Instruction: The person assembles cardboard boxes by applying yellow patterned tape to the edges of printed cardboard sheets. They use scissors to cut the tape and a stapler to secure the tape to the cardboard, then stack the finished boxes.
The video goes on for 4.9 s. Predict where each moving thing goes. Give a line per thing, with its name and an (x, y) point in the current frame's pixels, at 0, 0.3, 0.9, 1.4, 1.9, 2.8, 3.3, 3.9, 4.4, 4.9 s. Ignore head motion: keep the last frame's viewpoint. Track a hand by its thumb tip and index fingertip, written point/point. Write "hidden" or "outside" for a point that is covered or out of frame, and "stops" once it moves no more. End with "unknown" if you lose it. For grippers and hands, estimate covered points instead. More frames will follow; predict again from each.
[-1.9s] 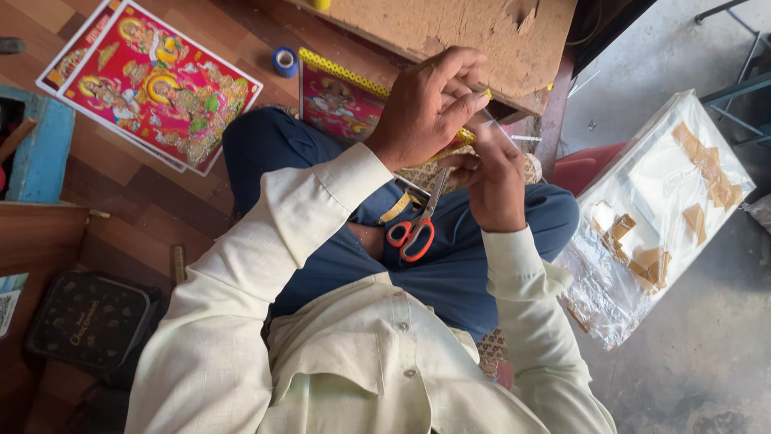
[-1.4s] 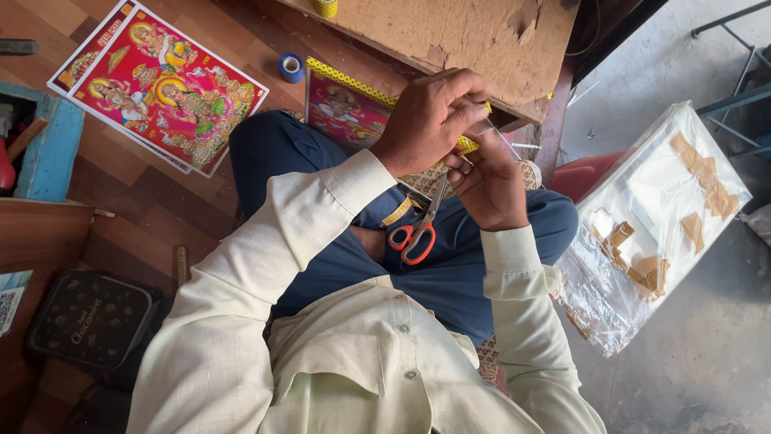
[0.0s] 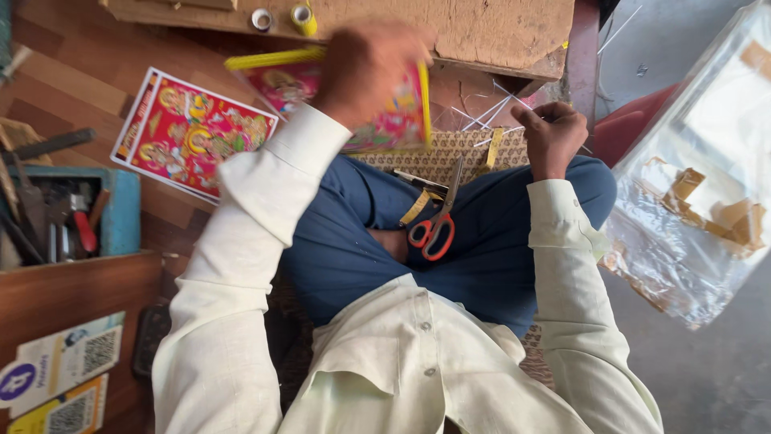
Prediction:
red deity picture board with yellow taped edges: (337, 102) (383, 21) (429, 34) (422, 28) (425, 26) (414, 14) stops
yellow patterned tape roll: (304, 19) (304, 19) (304, 19) (304, 19) (304, 19) (418, 123) (415, 126) (370, 105) (338, 97) (336, 95)
left hand: (430, 57)/(423, 52) outside (358, 51)/(353, 47) (361, 80)/(364, 80) (334, 47)/(308, 22) (415, 137)/(416, 125) (423, 143)/(420, 135) (389, 121)/(371, 117) (358, 104)/(338, 104) (354, 103)/(348, 100)
right hand: (525, 112)/(533, 117) (525, 95)/(532, 90) (517, 93)/(505, 92) (498, 82)/(491, 82) (502, 78)/(491, 77) (439, 125)/(431, 120) (437, 126)/(435, 127) (485, 90)/(485, 98) (510, 88)/(510, 99) (507, 88)/(507, 98)

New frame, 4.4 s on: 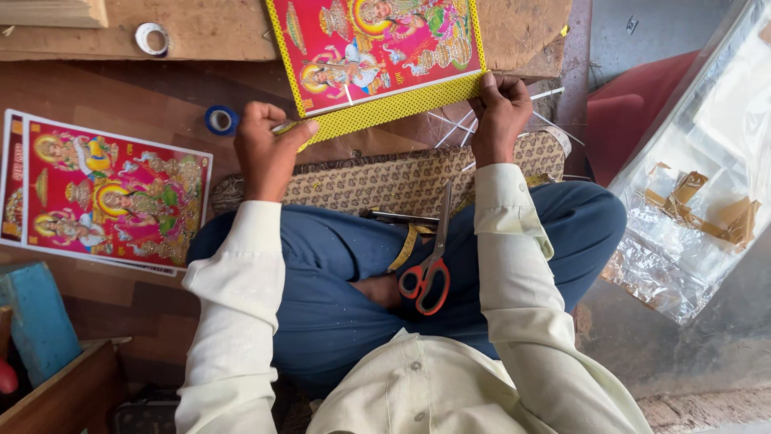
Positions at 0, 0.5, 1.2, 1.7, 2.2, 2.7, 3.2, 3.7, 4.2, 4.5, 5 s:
yellow patterned tape roll: (287, 129) (284, 128) (294, 131) (293, 123) (292, 123) (294, 131) (293, 136) (311, 135) (327, 127) (334, 125) (324, 122)
left hand: (312, 123)/(287, 125) (308, 123)/(298, 120) (326, 132)/(306, 121) (317, 113)/(305, 111) (313, 114)/(306, 111) (307, 114)/(304, 112) (305, 111)/(300, 106) (321, 106)/(323, 105) (336, 96)/(338, 96) (337, 95)/(338, 94) (336, 90)/(337, 93)
right hand: (491, 72)/(491, 86) (488, 73)/(488, 85) (496, 70)/(502, 71) (496, 70)/(498, 70) (494, 72)/(495, 71) (490, 67)/(490, 70) (492, 59)/(487, 58) (348, 83)/(385, 80) (413, 243)/(424, 232) (418, 271)/(433, 248) (436, 264)/(447, 240)

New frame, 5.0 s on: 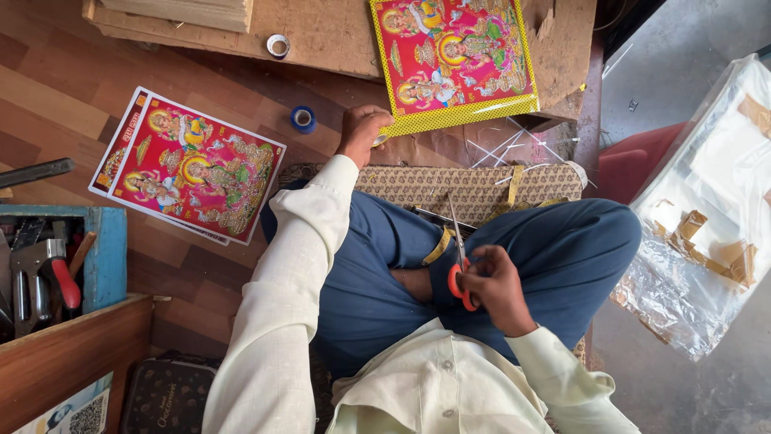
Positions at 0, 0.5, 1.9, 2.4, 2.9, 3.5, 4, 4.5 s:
red deity picture board with yellow taped edges: (454, 53) (454, 53) (454, 53) (454, 53) (453, 54) (469, 71) (484, 76) (451, 116)
yellow patterned tape roll: (378, 139) (382, 140) (381, 140) (343, 69) (333, 61) (321, 51) stops
orange-handled scissors: (463, 263) (438, 268) (411, 184) (428, 204) stops
left hand: (390, 117)/(390, 120) (394, 120)/(392, 123) (392, 123)/(394, 116) (356, 74)/(338, 55) (348, 46)/(320, 28) (427, 119)/(427, 124) (411, 100)/(366, 51) (381, 96)/(374, 81)
right hand: (460, 275)/(472, 256) (447, 271)/(435, 281) (410, 191)/(405, 183) (438, 226)/(436, 197) (401, 125)/(411, 114) (484, 131)/(474, 120) (512, 147)/(515, 130) (508, 121)/(515, 97)

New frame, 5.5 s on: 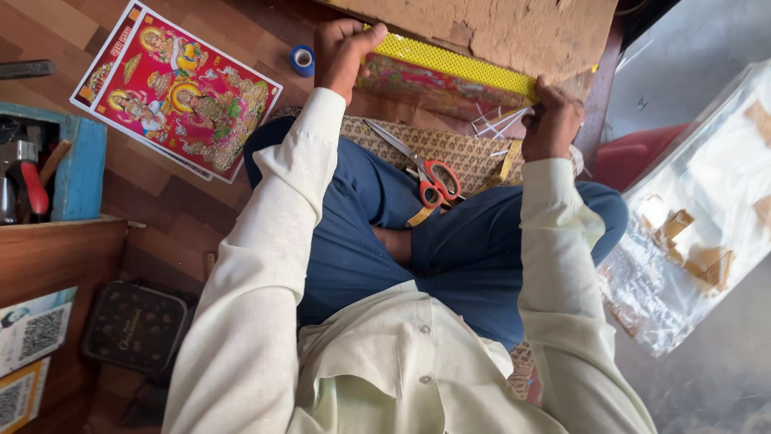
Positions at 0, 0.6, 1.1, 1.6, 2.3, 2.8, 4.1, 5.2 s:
red deity picture board with yellow taped edges: (446, 80) (436, 79) (439, 79) (455, 88) (443, 86) (451, 78) (424, 88) outside
left hand: (380, 29)/(374, 46) (392, 29)/(384, 51) (394, 23)/(383, 47) (443, 81)/(452, 64) (401, 53)/(409, 51) (386, 43)/(363, 18) outside outside
right hand: (543, 79)/(542, 94) (466, 63)/(477, 63) (471, 54)/(481, 62) (467, 56)/(467, 61) (490, 83)/(489, 71) (527, 79)/(539, 65) (513, 113)/(521, 103) (543, 67)/(535, 66)

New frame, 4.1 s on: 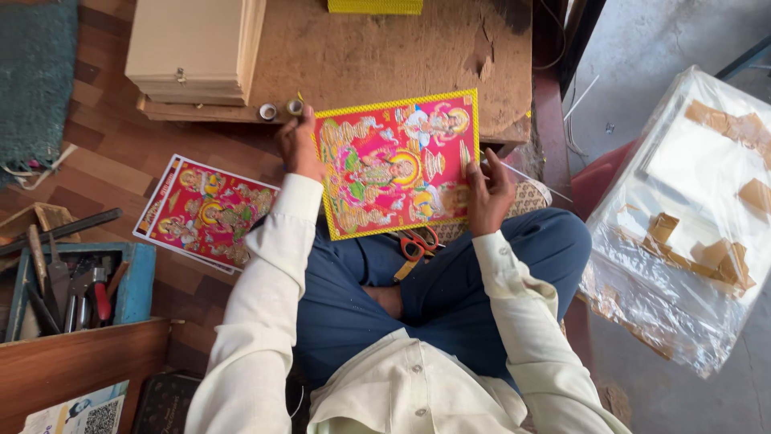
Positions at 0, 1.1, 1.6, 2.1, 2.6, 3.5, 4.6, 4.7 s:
red deity picture board with yellow taped edges: (395, 164) outside outside outside outside outside stops
left hand: (306, 103)/(308, 109) outside outside outside outside outside (387, 244)/(405, 221) (380, 236)/(398, 218)
right hand: (475, 165)/(482, 156) (490, 124)/(485, 124) (468, 136)/(467, 136) outside outside outside (446, 145)/(452, 135) (468, 128)/(472, 120)

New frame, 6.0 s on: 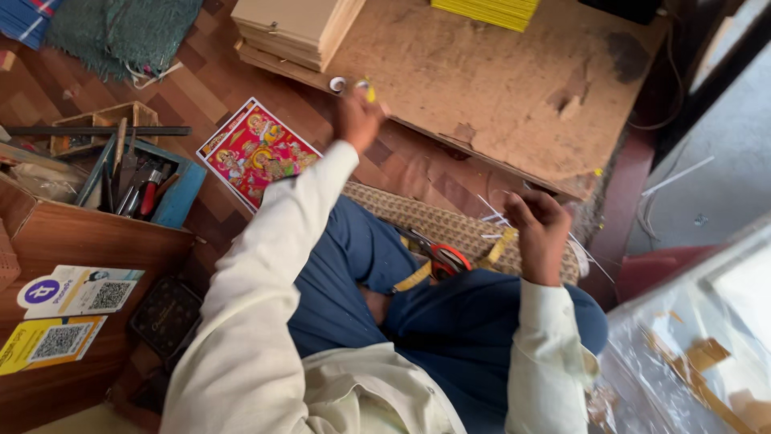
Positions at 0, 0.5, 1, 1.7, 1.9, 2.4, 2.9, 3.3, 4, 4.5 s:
plain brown cardboard sheet: (289, 10) (305, 3) (307, 7) outside outside outside (503, 83) (557, 106) (477, 114) (468, 110)
left hand: (386, 107)/(369, 103) (346, 36)/(292, 41) (321, 36)/(297, 44) (299, 39)/(304, 55) (297, 43)/(299, 58) (298, 26)/(288, 19) (389, 99)/(393, 95) (435, 128)/(441, 130) (433, 172)/(428, 162) (413, 176)/(403, 175)
right hand: (517, 197)/(515, 196) (545, 200)/(547, 200) (538, 201)/(542, 202) (540, 197)/(544, 200) (540, 198)/(545, 199) (539, 194)/(544, 195) (591, 186)/(558, 165) (560, 174)/(571, 165) (487, 198)/(503, 176) (486, 214)/(502, 203)

